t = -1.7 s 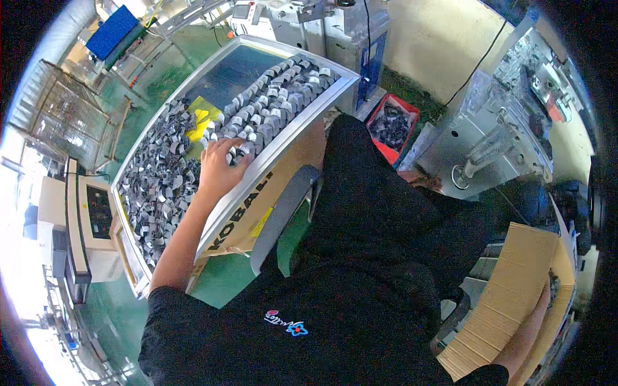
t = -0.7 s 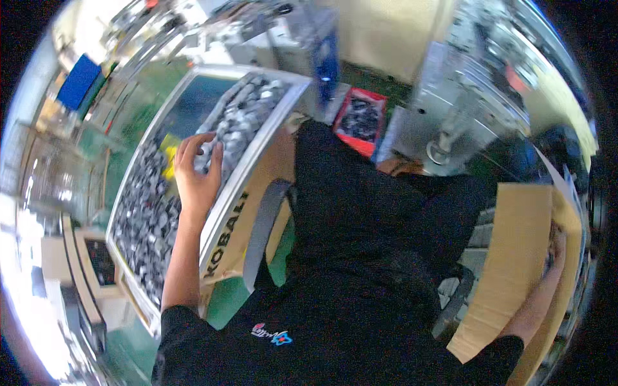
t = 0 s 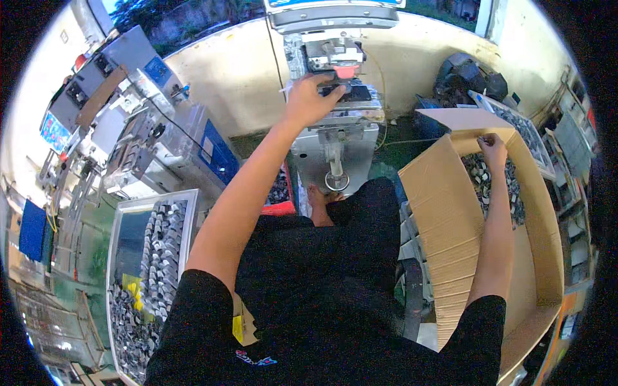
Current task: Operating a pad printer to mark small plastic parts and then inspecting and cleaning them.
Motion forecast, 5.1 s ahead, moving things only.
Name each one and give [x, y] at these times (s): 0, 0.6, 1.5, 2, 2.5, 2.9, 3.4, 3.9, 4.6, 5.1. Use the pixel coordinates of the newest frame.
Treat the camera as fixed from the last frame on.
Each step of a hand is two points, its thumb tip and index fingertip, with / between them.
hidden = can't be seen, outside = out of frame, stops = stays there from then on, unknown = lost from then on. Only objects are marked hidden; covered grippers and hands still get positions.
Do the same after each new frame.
small curved gray plastic part: [333, 90] [310, 111] [214, 206] hidden hidden hidden hidden hidden hidden hidden
small curved gray plastic part: [486, 141] [457, 109] [347, 87] [336, 92] stops
left hand: [342, 89]/[333, 79] [315, 123]/[305, 108] [220, 211]/[214, 202] [251, 170]/[236, 165] [275, 221]/[265, 208] [294, 233]/[284, 224] [307, 257]/[291, 230] [244, 212]/[241, 208] [241, 206]/[237, 207] [240, 208]/[235, 205]
right hand: [478, 138]/[485, 138] [457, 112]/[458, 105] [350, 89]/[355, 82] [414, 83]/[407, 80] [488, 183]/[494, 177] [475, 183]/[478, 179] [476, 182]/[476, 174] [480, 179]/[480, 174] [488, 178]/[492, 168] [496, 174]/[496, 167]

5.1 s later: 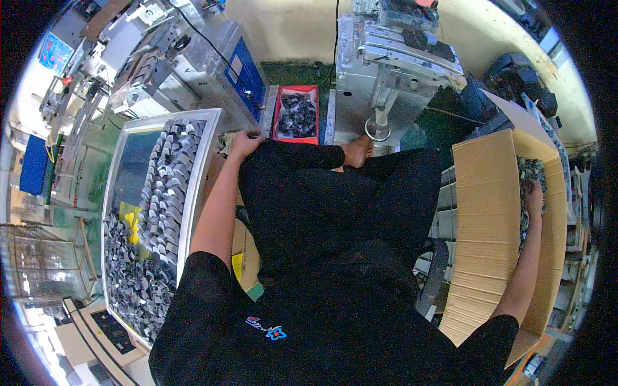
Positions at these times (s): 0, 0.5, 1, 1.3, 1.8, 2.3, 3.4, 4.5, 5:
small curved gray plastic part: [415, 39] [415, 39] [415, 39] [415, 39] [415, 39] [415, 39] [412, 37] [410, 20] [392, 6]
small curved gray plastic part: hidden hidden hidden hidden hidden hidden [544, 132] [427, 38] [420, 33]
left hand: [263, 136]/[258, 132] [262, 140]/[258, 138] [264, 141]/[262, 139] [263, 138]/[260, 138] [263, 138]/[260, 139] [263, 138]/[259, 138] [432, 51]/[417, 31] [414, 17]/[399, 18] [405, 9]/[390, 3]
right hand: [527, 185]/[529, 178] [526, 182]/[531, 179] [524, 183]/[531, 176] [522, 185]/[530, 179] [523, 185]/[528, 180] [525, 181]/[529, 175] [543, 136]/[549, 130] [430, 42]/[434, 36] [424, 23]/[432, 34]

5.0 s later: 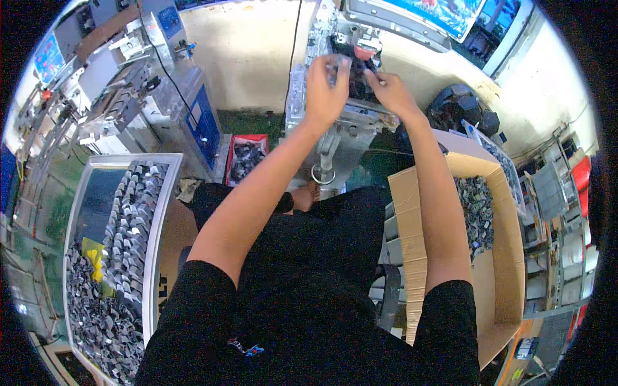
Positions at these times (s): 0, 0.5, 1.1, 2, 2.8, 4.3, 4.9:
small curved gray plastic part: [337, 62] [182, 182] [102, 231] [128, 284] hidden hidden hidden
left hand: [347, 64]/[336, 59] [176, 187]/[173, 176] [102, 236]/[95, 231] [137, 287]/[125, 280] [163, 250]/[157, 244] [228, 180]/[224, 171] [225, 175]/[223, 175]
right hand: [364, 74]/[371, 82] [387, 155]/[391, 149] [366, 194]/[380, 182] [368, 191]/[380, 182] [365, 194]/[376, 184] [240, 181]/[237, 181] [238, 184]/[234, 183]

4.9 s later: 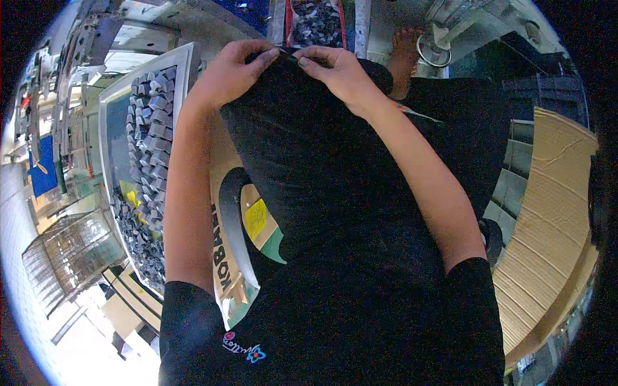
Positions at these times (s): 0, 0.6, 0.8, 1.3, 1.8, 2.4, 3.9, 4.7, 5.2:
right hand: [298, 65]/[292, 61] [305, 53]/[303, 46] [296, 60]/[295, 51] [295, 60]/[290, 47] [295, 59]/[288, 46] [294, 58]/[285, 47] [287, 58]/[298, 46] [285, 61]/[291, 49] [291, 58]/[295, 49]

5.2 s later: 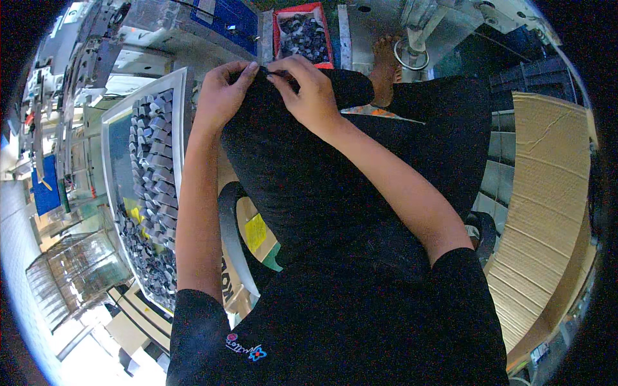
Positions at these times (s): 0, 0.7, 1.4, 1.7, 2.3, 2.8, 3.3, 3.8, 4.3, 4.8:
left hand: [256, 66]/[255, 71] [252, 66]/[253, 72] [253, 67]/[250, 72] [255, 66]/[251, 72] [257, 68]/[253, 71] [256, 72]/[248, 73] [262, 83]/[255, 76] stops
right hand: [274, 77]/[276, 68] [294, 65]/[296, 58] [308, 53]/[320, 54] [298, 67]/[302, 55] [270, 75]/[275, 69] [273, 81]/[272, 78] [274, 75]/[273, 74] [278, 73]/[279, 70] [268, 79]/[270, 76] [292, 65]/[287, 70]

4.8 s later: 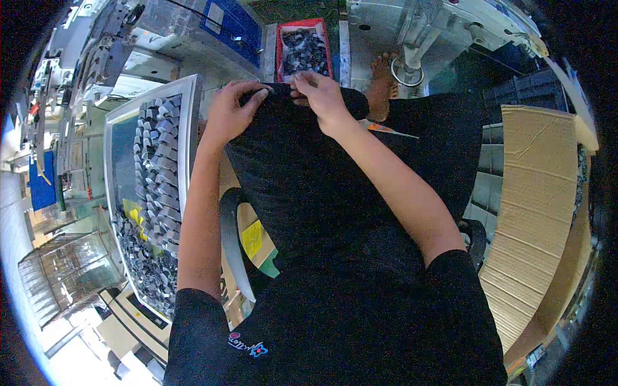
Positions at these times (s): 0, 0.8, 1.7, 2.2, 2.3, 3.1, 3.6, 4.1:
right hand: [296, 79]/[290, 83] [262, 96]/[271, 89] [281, 88]/[285, 85] [274, 96]/[281, 90] [273, 94]/[280, 90] [278, 88]/[283, 78] [273, 95]/[276, 86] [269, 93]/[276, 82]

